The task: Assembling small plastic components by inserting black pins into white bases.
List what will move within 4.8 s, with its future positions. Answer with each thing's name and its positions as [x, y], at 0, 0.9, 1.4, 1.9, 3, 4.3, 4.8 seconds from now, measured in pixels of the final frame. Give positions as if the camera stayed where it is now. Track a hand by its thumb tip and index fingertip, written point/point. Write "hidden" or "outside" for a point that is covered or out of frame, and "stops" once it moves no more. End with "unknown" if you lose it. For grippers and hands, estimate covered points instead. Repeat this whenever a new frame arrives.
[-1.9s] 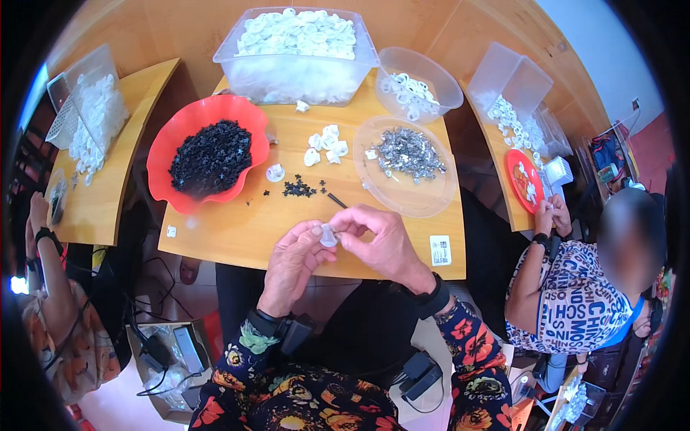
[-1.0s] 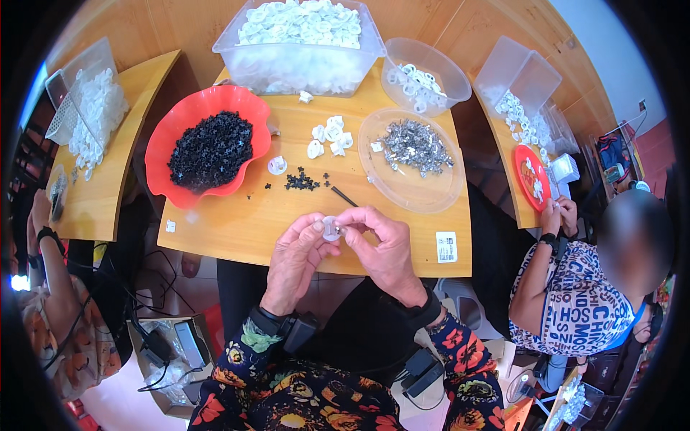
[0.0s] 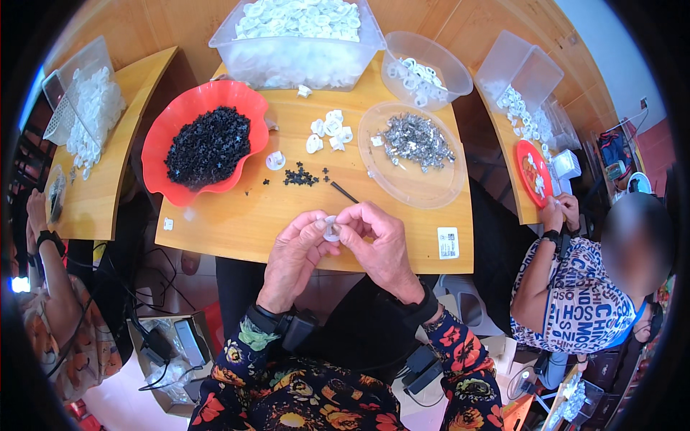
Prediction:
right hand: [340, 229]/[341, 221] [343, 233]/[346, 228] [338, 235]/[343, 229] [339, 238]/[342, 230] stops

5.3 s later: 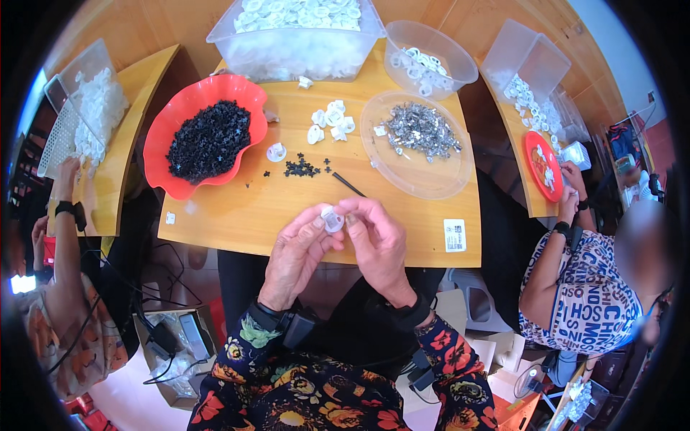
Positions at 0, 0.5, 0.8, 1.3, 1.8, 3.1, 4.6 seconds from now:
white round plastic base: [332, 221] [337, 223] [328, 218] [327, 220] [321, 216] [319, 216] [323, 220]
small black cross-shaped pin: [328, 169] [328, 169] [328, 169] [328, 169] [328, 169] [328, 169] [331, 210]
left hand: [317, 220]/[335, 209] [320, 219]/[337, 210] [314, 217]/[332, 209] [312, 218]/[331, 210] [307, 215]/[328, 209] stops
right hand: [350, 218]/[344, 209] [348, 221]/[344, 210] [358, 184]/[354, 178] [329, 159]/[327, 156] [351, 205]/[351, 200] [359, 204]/[364, 204] [340, 209]/[334, 201]

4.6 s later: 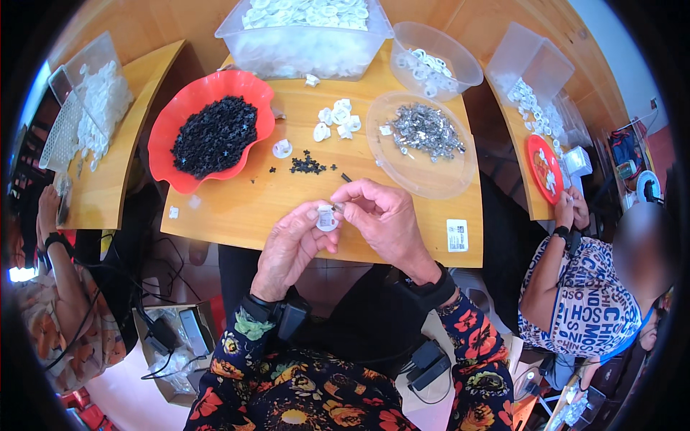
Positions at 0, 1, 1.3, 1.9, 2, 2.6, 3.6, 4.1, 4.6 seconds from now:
left hand: [309, 209]/[333, 207] [308, 207]/[332, 208] [313, 205]/[334, 209] [313, 204]/[338, 210] [314, 204]/[338, 210] [313, 199]/[334, 206] [313, 200]/[334, 202] [319, 199]/[333, 199] [329, 202]/[339, 200]
right hand: [344, 207]/[339, 199] [337, 212]/[334, 206] [338, 210]/[333, 203] [347, 219]/[333, 203] [349, 218]/[335, 204] [348, 212]/[335, 202] [330, 223]/[335, 202] stops

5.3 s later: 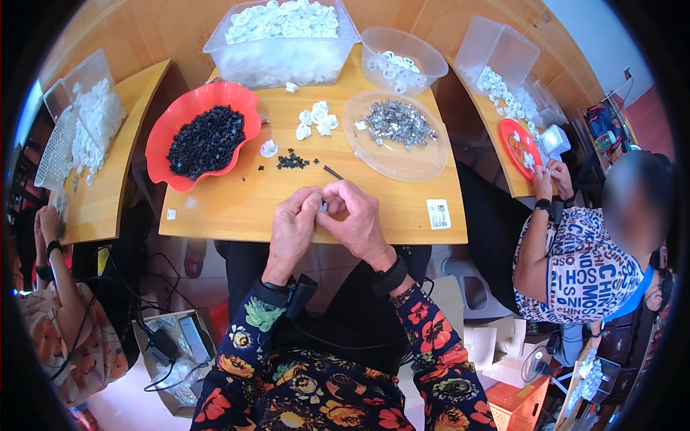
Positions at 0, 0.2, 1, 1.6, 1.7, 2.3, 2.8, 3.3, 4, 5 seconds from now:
white round plastic base: [322, 207] [323, 207] [316, 203] [325, 212] [337, 200] hidden hidden hidden hidden hidden
white round plastic base: [323, 129] [323, 129] [323, 129] [323, 129] [323, 129] [323, 129] [318, 178] [334, 201] [341, 214] [333, 207]
left hand: [317, 195]/[324, 196] [317, 196]/[325, 196] [306, 195]/[322, 193] [323, 199]/[322, 180] [324, 195]/[325, 179] [323, 203]/[333, 195] [309, 189]/[321, 179] [320, 201]/[333, 192] [326, 206]/[335, 204] [323, 202]/[332, 200]
right hand: [320, 210]/[328, 196] [320, 211]/[328, 198] [322, 201]/[327, 193] [334, 204]/[331, 199] [345, 189]/[343, 184] [351, 116]/[348, 108] [335, 178]/[333, 172] [347, 209]/[339, 197] [348, 207]/[344, 202] [375, 173]/[375, 170]

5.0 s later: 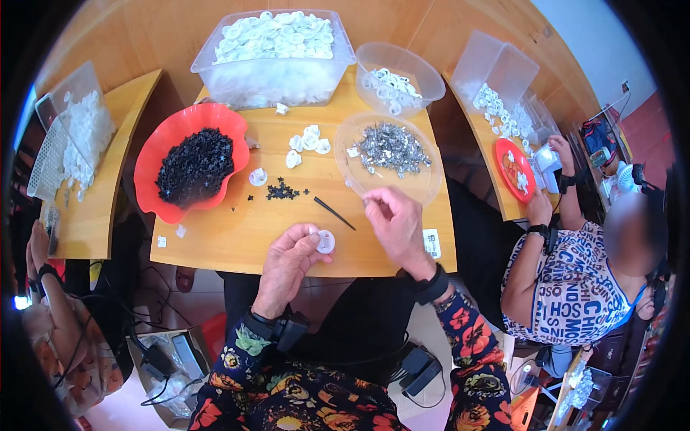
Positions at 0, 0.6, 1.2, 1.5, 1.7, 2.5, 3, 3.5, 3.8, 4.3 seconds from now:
right hand: [368, 205]/[368, 201] [372, 197]/[367, 186] [350, 187]/[349, 184] [352, 184]/[349, 176] [356, 185]/[354, 177] [333, 189]/[331, 187] [332, 242]/[324, 237] [330, 244]/[323, 239] [331, 246]/[324, 240] [329, 248]/[328, 242]

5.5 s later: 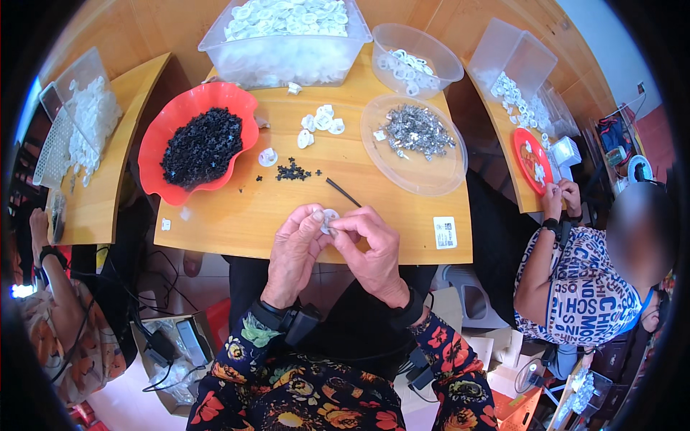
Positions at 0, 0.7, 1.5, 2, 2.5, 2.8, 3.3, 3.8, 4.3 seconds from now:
left hand: [314, 214]/[322, 210] [314, 216]/[323, 211] [326, 222]/[338, 213] [314, 212]/[330, 211] [319, 214]/[330, 210] [320, 215]/[332, 212] [315, 215]/[325, 211] [319, 213]/[332, 210] [323, 215]/[334, 211]
right hand: [337, 232]/[336, 225] [329, 226]/[334, 219] [341, 220]/[342, 219] [342, 227]/[337, 214] [342, 233]/[334, 221] [355, 225]/[352, 205] [343, 234]/[339, 219] [352, 230]/[346, 215] [344, 235]/[344, 218]

